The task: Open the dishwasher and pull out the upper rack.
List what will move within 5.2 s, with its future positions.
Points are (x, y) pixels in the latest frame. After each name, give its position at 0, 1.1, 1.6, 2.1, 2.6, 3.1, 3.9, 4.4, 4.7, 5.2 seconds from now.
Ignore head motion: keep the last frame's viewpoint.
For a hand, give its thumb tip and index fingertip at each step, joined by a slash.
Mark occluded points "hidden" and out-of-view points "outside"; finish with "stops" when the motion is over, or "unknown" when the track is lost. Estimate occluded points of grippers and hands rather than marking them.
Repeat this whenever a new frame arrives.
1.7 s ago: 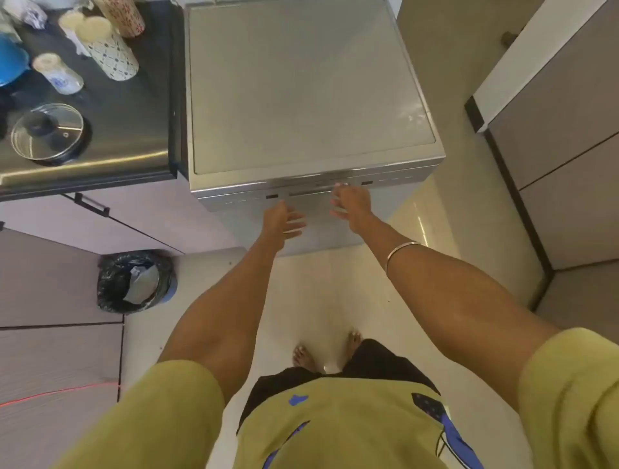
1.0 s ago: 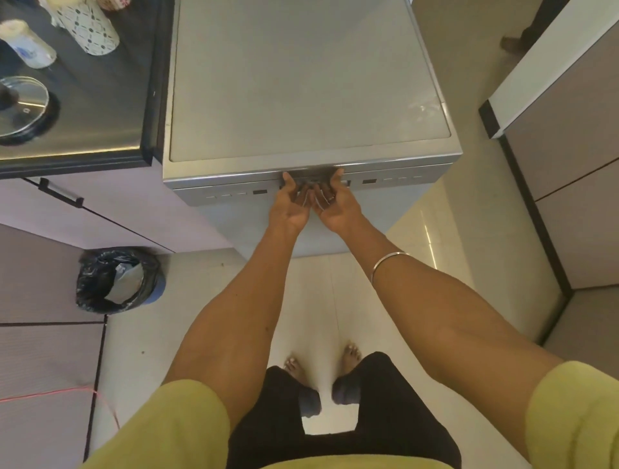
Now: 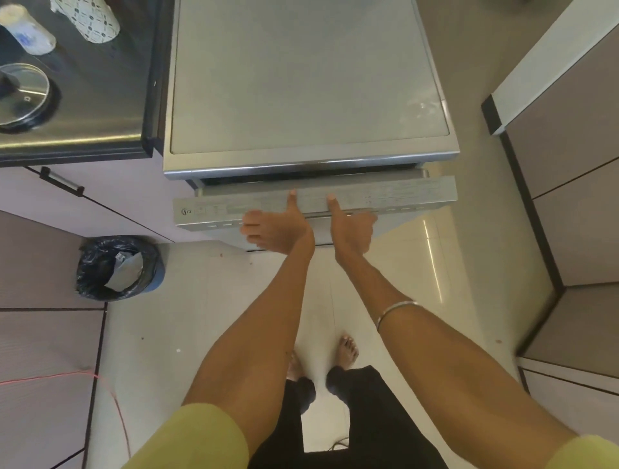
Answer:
silver dishwasher door: (315, 213) (318, 291) (317, 305) stops
upper wire dishwasher rack: hidden (307, 180) (307, 180) (307, 180) (307, 180) (307, 180) (307, 180) (308, 177) (309, 195) (312, 214)
left hand: (295, 187)/(258, 212) (306, 342)/(308, 311) (308, 394)/(311, 364) (312, 395)/(312, 373) (314, 391)/(310, 372) (306, 329)/(300, 311) (291, 215)/(283, 194) (286, 220)/(287, 201) (278, 248)/(286, 234) (290, 270)/(289, 272)
right hand: (332, 196)/(357, 211) (342, 339)/(346, 304) (348, 386)/(351, 356) (344, 389)/(343, 367) (339, 388)/(341, 367) (337, 331)/(344, 311) (345, 206)/(346, 181) (348, 208)/(338, 189) (350, 246)/(344, 234) (349, 261)/(348, 270)

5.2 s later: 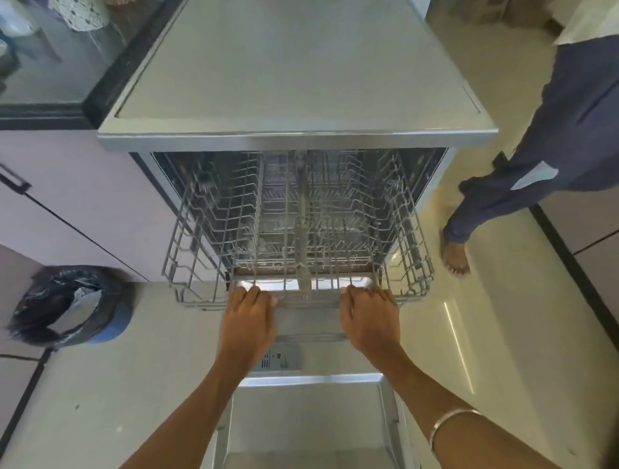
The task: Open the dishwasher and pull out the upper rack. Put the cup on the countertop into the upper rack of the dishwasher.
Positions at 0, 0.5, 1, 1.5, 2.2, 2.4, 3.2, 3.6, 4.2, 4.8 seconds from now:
upper wire dishwasher rack: (302, 227) (301, 260) (300, 290) (301, 298) (310, 285) stops
left hand: (265, 302)/(265, 306) (268, 360)/(262, 383) (267, 411)/(255, 443) (270, 436)/(262, 465) (215, 399)/(207, 358) (193, 389)/(191, 355) (29, 380)/(41, 338) outside outside outside
right hand: (348, 290)/(348, 306) (352, 365)/(361, 386) (353, 423)/(367, 455) (359, 439)/(363, 456) (314, 403)/(349, 361) (288, 403)/(340, 353) (113, 348)/(194, 294) outside outside outside

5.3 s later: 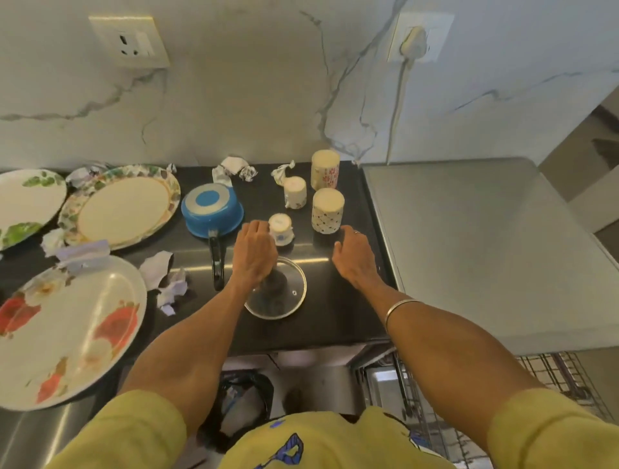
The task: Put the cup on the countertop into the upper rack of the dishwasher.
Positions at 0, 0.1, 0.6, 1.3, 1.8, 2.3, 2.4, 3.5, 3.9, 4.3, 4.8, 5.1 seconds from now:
small white cup with blue print: (280, 229) (280, 229) (284, 226) (316, 225) (384, 277) (470, 375) (482, 395) (476, 418) (456, 432) (431, 401) (427, 390) (430, 394)
large cream mug with dark lattice pattern: (327, 211) (327, 211) (326, 209) (365, 224) (443, 286) (556, 424) (566, 441) (542, 444) (474, 380) (428, 360) (423, 360) (422, 360)
left hand: (266, 237)/(267, 229) (269, 227)/(265, 216) (294, 234)/(284, 212) (329, 234)/(315, 215) (400, 291)/(382, 267) (496, 400)/(472, 362) (509, 421)/(485, 382) (501, 433)/(473, 407) (471, 438)/(446, 418) (447, 418)/(426, 397) (429, 418)/(416, 393) (443, 434)/(432, 406)
right hand: (335, 242)/(343, 227) (331, 236)/(343, 216) (311, 219)/(338, 190) (348, 229)/(383, 209) (424, 297)/(467, 276) (534, 437)/(591, 415) (543, 455)/(601, 434) (533, 467)/(546, 424) (465, 398)/(474, 364) (421, 377)/(426, 345) (424, 381)/(424, 344) (446, 377)/(445, 346)

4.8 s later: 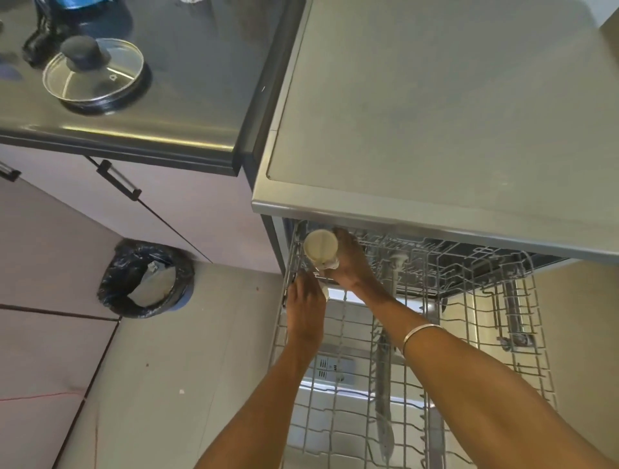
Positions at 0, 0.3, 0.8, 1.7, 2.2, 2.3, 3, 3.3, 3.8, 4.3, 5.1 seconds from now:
large cream mug with red flowers: outside outside outside outside outside outside outside outside outside outside (197, 23)
left hand: (308, 318)/(304, 288) (311, 334)/(311, 302) (256, 321)/(247, 280) outside (14, 56)/(31, 28) (35, 25)/(51, 7) outside outside outside outside (63, 3)/outside
right hand: (316, 276)/(334, 236) (335, 269)/(350, 236) (308, 287)/(324, 260) outside/(54, 124) (92, 58)/(142, 35) (129, 27)/(176, 7) outside outside outside outside outside

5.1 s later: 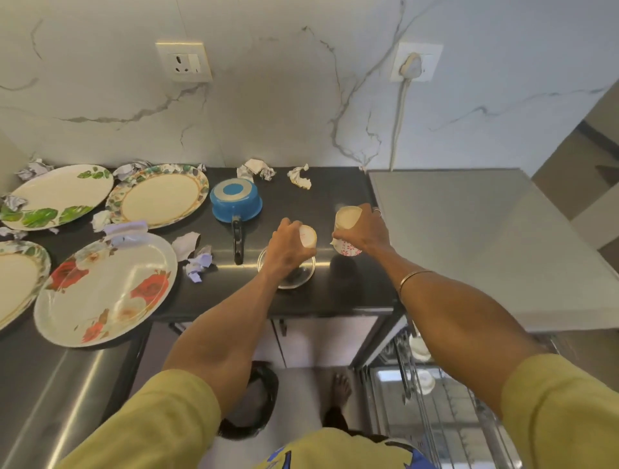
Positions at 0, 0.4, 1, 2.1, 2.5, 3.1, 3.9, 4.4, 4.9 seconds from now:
small white floral cup: (307, 238) (343, 297) (465, 403) outside outside (451, 449) stops
large cream mug with red flowers: (347, 230) (380, 292) (516, 423) outside (508, 435) (437, 404) (440, 408) (441, 413) (441, 413)
left hand: (319, 251)/(303, 230) (352, 320)/(340, 289) (479, 445)/(463, 398) outside outside/(464, 460) outside/(442, 440) outside/(447, 455) outside/(459, 445) outside
right hand: (332, 234)/(359, 209) (361, 296)/(399, 273) (502, 432)/(552, 415) outside/(615, 468) (509, 460)/(519, 414) (443, 428)/(439, 387) (445, 439)/(440, 384) (501, 418)/(491, 408) outside/(451, 465)

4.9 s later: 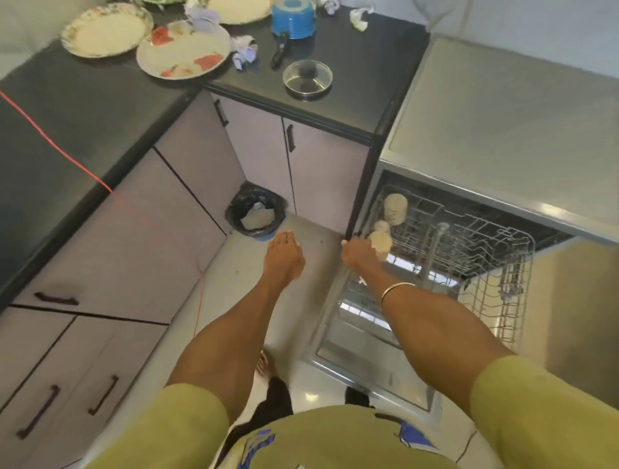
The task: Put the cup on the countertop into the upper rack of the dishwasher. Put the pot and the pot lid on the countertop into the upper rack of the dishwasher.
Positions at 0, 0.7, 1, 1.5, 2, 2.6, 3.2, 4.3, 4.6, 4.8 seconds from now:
blue saucepan with black handle: (293, 17) (293, 17) (293, 17) (293, 17) (295, 24) (293, 28) (310, 28) (356, 105) (360, 134) (359, 146)
glass pot lid with black knob: (308, 77) (308, 77) (308, 77) (308, 77) (308, 72) (318, 66) (332, 64) (386, 152) (387, 188) (381, 211)
left hand: (293, 245)/(285, 234) (193, 192)/(190, 190) (209, 141)/(209, 141) (258, 57)/(257, 68) (288, 47)/(278, 44) (285, 43)/(281, 45) (296, 40)/(294, 44) (328, 120)/(324, 125) (327, 148)/(319, 154) (323, 162)/(317, 165)
right hand: (347, 244)/(354, 246) (261, 166)/(262, 158) (276, 129)/(273, 129) (303, 69)/(311, 62) (297, 60)/(311, 55) (306, 46)/(325, 49) (318, 50)/(330, 47) (374, 135)/(387, 140) (377, 170)/(390, 177) (370, 193)/(385, 200)

